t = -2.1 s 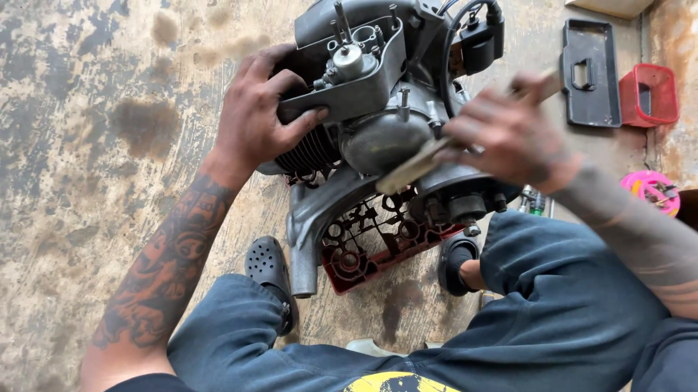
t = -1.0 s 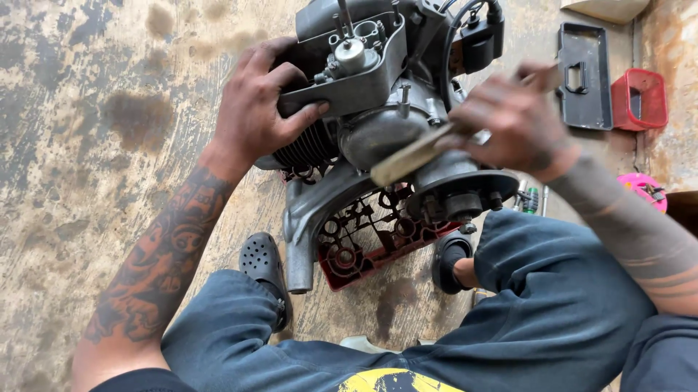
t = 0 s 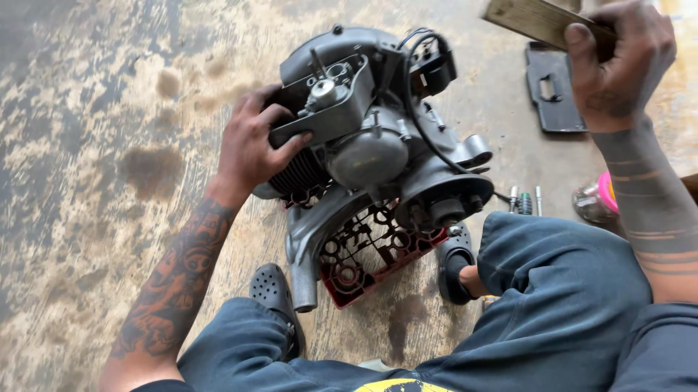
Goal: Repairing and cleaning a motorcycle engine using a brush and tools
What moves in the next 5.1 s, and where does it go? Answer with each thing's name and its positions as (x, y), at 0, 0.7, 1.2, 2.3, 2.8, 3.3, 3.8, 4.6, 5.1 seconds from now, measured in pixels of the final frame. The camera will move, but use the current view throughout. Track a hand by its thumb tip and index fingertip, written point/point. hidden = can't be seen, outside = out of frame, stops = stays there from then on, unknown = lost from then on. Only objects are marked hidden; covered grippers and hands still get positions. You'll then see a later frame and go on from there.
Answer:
wooden-handled wire brush: (556, 24) (557, 105) (582, 114) (548, 104) (555, 109) (579, 100) (596, 105) (578, 87) (580, 78)
grey motorcycle engine: (369, 147) (368, 138) (396, 185) (396, 185) (371, 150) (356, 145) (366, 100) (347, 56) (346, 70)
red plastic bottle crate: (373, 250) (373, 250) (373, 250) (373, 250) (374, 226) (361, 204) (370, 182) (373, 140) (372, 150)
left hand: (309, 134)/(286, 123) (285, 121)/(261, 112) (367, 278)/(376, 242) (310, 283)/(296, 272) (295, 254)/(279, 252) (272, 214)/(257, 208) (262, 123)/(248, 123) (251, 125)/(256, 120) (249, 143)/(250, 142)
right hand: (568, 26)/(591, 29) (559, 122)/(586, 110) (583, 135)/(615, 120) (554, 125)/(578, 106) (558, 133)/(579, 119) (578, 123)/(597, 114) (592, 130)/(617, 121) (568, 107)/(587, 102) (573, 105)/(590, 94)

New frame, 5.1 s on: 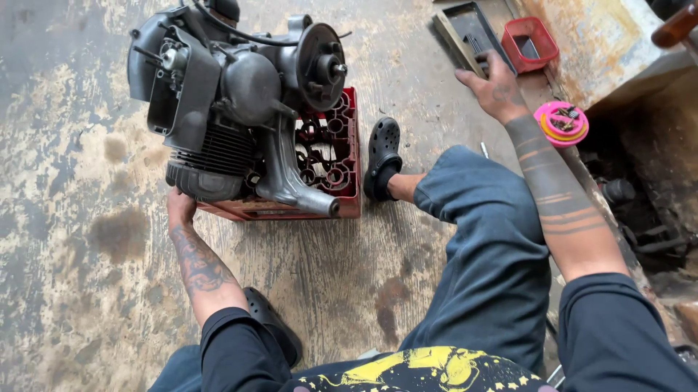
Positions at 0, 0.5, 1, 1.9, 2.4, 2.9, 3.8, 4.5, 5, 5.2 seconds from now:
wooden-handled wire brush: (460, 47) (467, 79) (515, 94) (440, 90) (428, 92) (435, 85) (520, 90) (464, 105) (493, 105) (544, 141)
grey motorcycle engine: (240, 98) (262, 136) (263, 168) (240, 151) (229, 129) (253, 126) (242, 159) (256, 158) (265, 139) (272, 129)
red plastic bottle crate: (305, 161) (331, 199) (326, 221) (289, 219) (244, 208) (260, 213) (273, 249) (297, 243) (299, 203) (301, 190)
left hand: (192, 185)/(194, 183) (231, 228)/(228, 229) (251, 258)/(245, 267) (267, 239)/(254, 247) (290, 214)/(281, 236) (217, 198)/(209, 195) (236, 241)/(228, 247) (269, 247)/(266, 239) (309, 218)/(297, 221) (273, 208)/(283, 209)
right hand: (461, 73)/(476, 58) (472, 103)/(484, 86) (510, 106)/(521, 92) (450, 121)/(454, 102) (430, 118)/(434, 111) (435, 110)/(440, 106) (517, 122)/(522, 115) (467, 141)/(471, 132) (484, 134)/(492, 129) (550, 108)/(541, 110)

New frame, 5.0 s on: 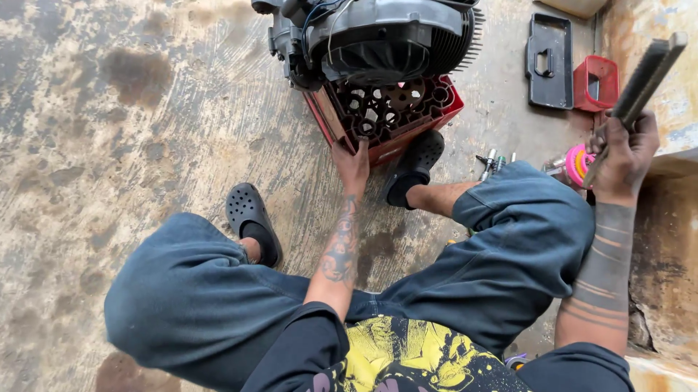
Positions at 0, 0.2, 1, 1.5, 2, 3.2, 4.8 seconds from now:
wooden-handled wire brush: (640, 93) (651, 153) (647, 163) (657, 126) hidden hidden hidden
grey motorcycle engine: (371, 35) (372, 12) outside (343, 12) (334, 71) (322, 156) (322, 156)
red plastic bottle crate: (384, 114) (389, 105) (387, 97) (383, 137) (383, 128) (404, 134) (389, 167)
Y-shaped socket wrench: (513, 158) (513, 158) (513, 158) (513, 158) (513, 158) (513, 158) (588, 170)
left hand: (364, 141)/(348, 140) (329, 117)/(334, 123) (317, 66)/(322, 63) (316, 50)/(319, 50) (304, 135)/(304, 136) (382, 149)/(377, 158) (314, 207)/(299, 183)
right hand: (613, 119)/(619, 118) (681, 122)/(665, 122) (667, 136)/(652, 130) (635, 150)/(639, 141) (643, 164)/(634, 169) (486, 238)/(496, 233) (616, 159)/(636, 153)

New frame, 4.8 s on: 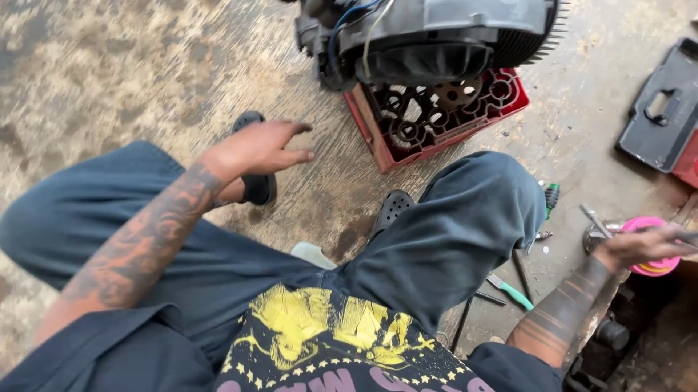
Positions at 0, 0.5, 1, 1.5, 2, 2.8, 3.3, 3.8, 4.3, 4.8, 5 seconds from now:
Y-shaped socket wrench: (627, 234) (443, 304) (316, 246) (323, 226) (324, 227) (281, 213) (303, 215) (312, 210) (314, 213) (332, 214) (339, 206)
left hand: (307, 156)/(306, 125) (326, 218)/(349, 201) (342, 240)/(352, 237) (330, 217)/(340, 208) (309, 186)/(319, 175) (332, 273)/(342, 228) (363, 270)/(348, 266) (311, 265)/(325, 233) (314, 221)/(319, 215) (310, 186)/(326, 183) (329, 193)/(334, 179)
right hand: (685, 230)/outside (516, 261)/(481, 271) (316, 211)/(324, 185) (307, 233)/(327, 193) (318, 217)/(318, 210) (294, 231)/(287, 188) (298, 196)/(300, 209) (307, 207)/(322, 180) (322, 229)/(324, 194) (323, 223)/(340, 189) (335, 203)/(337, 185)

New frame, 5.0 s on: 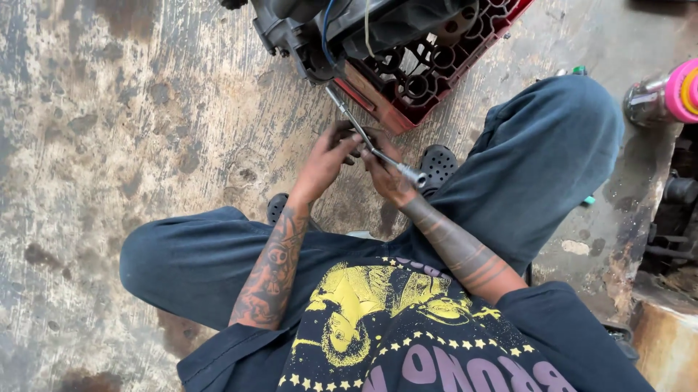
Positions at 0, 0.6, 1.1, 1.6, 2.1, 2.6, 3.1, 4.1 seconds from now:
Y-shaped socket wrench: (371, 148) (376, 133) (367, 135) (372, 136) (374, 127) (359, 130) (370, 130) (341, 155)
left hand: (357, 138)/(354, 125) (379, 161)/(361, 127) (379, 161)/(347, 115) (419, 182)/(415, 168) (433, 176)/(419, 167) (418, 174)/(399, 173) (345, 174)/(337, 150) (331, 114)/(334, 107)
right hand: (365, 148)/(361, 130) (368, 126)/(371, 115) (350, 125)/(350, 124) (343, 138)/(342, 132) (343, 140)/(341, 132) (347, 132)/(342, 123) (365, 143)/(368, 117) (337, 139)/(344, 163)

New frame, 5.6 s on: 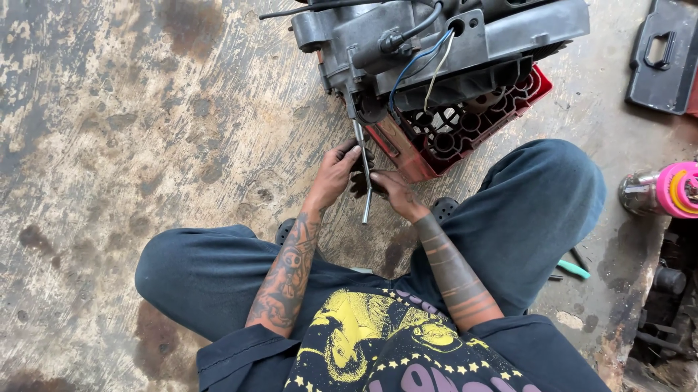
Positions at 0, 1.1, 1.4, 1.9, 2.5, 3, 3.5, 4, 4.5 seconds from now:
left hand: (356, 148)/(364, 139) (372, 191)/(365, 184) (370, 188)/(364, 183) (359, 186)/(383, 186) (376, 204)/(367, 190) (370, 202)/(365, 198) (374, 199)/(372, 191) (367, 194)/(366, 185) (376, 190)/(380, 202)
right hand: (362, 172)/(355, 170) (370, 177)/(376, 162) (367, 172)/(367, 163) (360, 167)/(361, 160) (372, 169)/(362, 166) (371, 167)/(362, 165) (385, 181)/(404, 189) (403, 191)/(399, 165) (388, 194)/(377, 179)

